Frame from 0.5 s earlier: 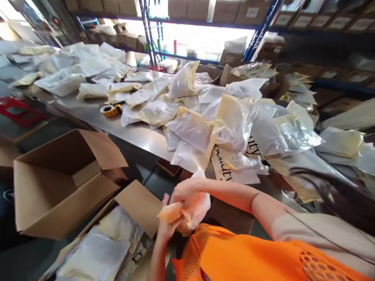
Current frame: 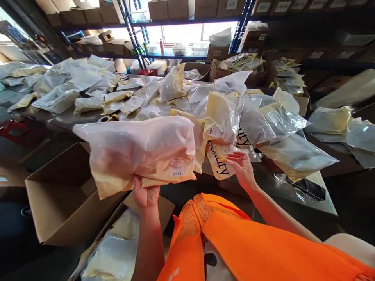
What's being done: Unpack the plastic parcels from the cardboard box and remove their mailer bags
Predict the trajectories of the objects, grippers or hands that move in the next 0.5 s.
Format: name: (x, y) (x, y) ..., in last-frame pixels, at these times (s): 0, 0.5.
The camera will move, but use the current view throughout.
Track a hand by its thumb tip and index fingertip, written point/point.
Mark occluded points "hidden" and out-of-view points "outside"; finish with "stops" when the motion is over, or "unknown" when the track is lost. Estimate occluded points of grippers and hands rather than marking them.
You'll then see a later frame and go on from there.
translucent yellow parcel with pinkish contents: (139, 152) (145, 124)
left hand: (134, 171)/(142, 163) (143, 143)/(150, 135)
right hand: (227, 158)/(234, 153) (226, 145)/(231, 143)

